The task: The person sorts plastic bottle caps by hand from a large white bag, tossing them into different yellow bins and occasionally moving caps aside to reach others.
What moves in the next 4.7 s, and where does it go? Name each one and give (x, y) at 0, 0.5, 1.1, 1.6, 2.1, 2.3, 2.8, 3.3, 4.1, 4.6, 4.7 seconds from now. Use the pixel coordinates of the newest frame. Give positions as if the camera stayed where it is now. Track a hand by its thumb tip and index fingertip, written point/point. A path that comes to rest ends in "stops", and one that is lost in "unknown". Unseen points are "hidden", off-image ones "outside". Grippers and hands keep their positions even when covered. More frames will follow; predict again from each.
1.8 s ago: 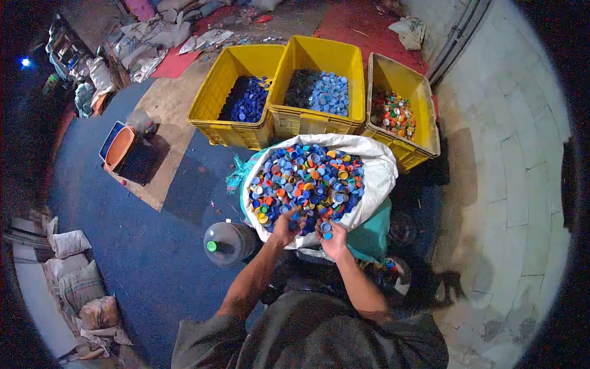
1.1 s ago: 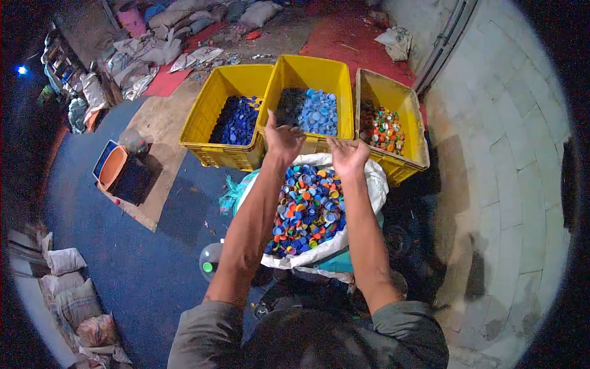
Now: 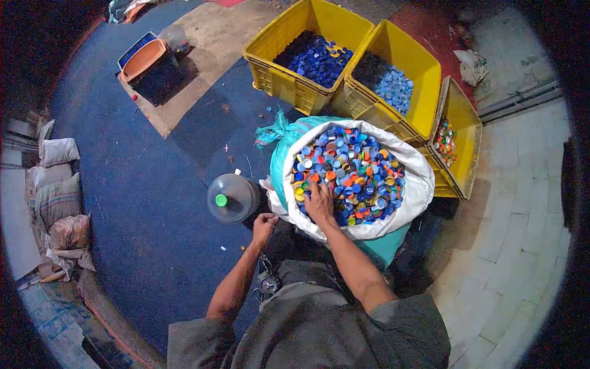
handful of light blue bottle caps: hidden hidden hidden hidden (299, 193) (288, 201) (280, 204) (292, 171) (301, 171) (297, 172) (292, 179)
left hand: (276, 218)/(273, 215) (280, 208)/(277, 208) (301, 203)/(294, 197) (315, 189)/(312, 178) (300, 193)/(302, 189) (284, 195)/(288, 196) (286, 190)/(283, 193) (300, 171)/(296, 159) (309, 172)/(305, 155) (301, 166)/(300, 161) (291, 165)/(300, 167)
right hand: (307, 194)/(312, 179) (308, 190)/(312, 176) (335, 204)/(342, 196) (339, 214)/(347, 206) (331, 199)/(337, 194) (326, 188)/(334, 182) (326, 185)/(333, 181) (345, 195)/(351, 189) (344, 216)/(345, 199) (343, 206)/(344, 201) (342, 196)/(346, 192)

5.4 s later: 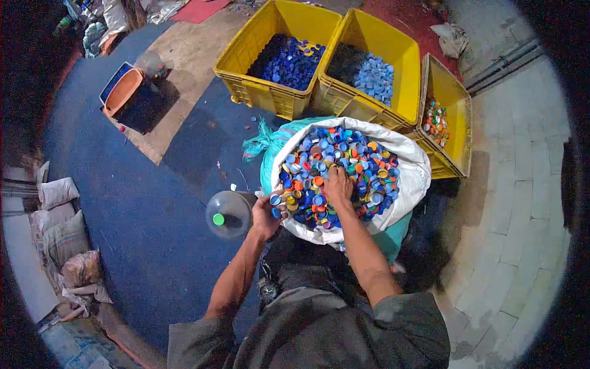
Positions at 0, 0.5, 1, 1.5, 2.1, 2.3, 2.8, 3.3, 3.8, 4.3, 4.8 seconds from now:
handful of light blue bottle caps: (276, 206) (309, 204) (345, 215) hidden hidden hidden hidden hidden hidden hidden hidden
handful of light blue bottle caps: (335, 177) (359, 187) (375, 228) hidden hidden hidden hidden hidden hidden hidden hidden
dark blue bottle caps: hidden hidden hidden hidden hidden hidden (356, 197) (382, 232) (395, 244) (397, 238) (371, 222)
small bunch of dark blue bottle caps: hidden hidden hidden hidden hidden hidden hidden hidden hidden (366, 194) (339, 206)
left hand: (269, 195)/(282, 192) (309, 188)/(318, 187) (342, 198)/(355, 204) (410, 77)/(422, 99) (303, 220)/(307, 222) (310, 232)/(312, 233) (315, 242)/(315, 240) (347, 221)/(337, 217) (375, 193)/(365, 176) (375, 192)/(366, 179) (337, 196)/(343, 192)
right hand: (327, 180)/(333, 171) (350, 183)/(358, 179) (383, 221)/(376, 215) (465, 154)/(462, 157) (360, 224)/(365, 219) (358, 206)/(366, 197) (351, 198)/(357, 182) (389, 228)/(385, 224) (402, 243)/(396, 238) (404, 236)/(398, 231) (379, 216)/(370, 210)

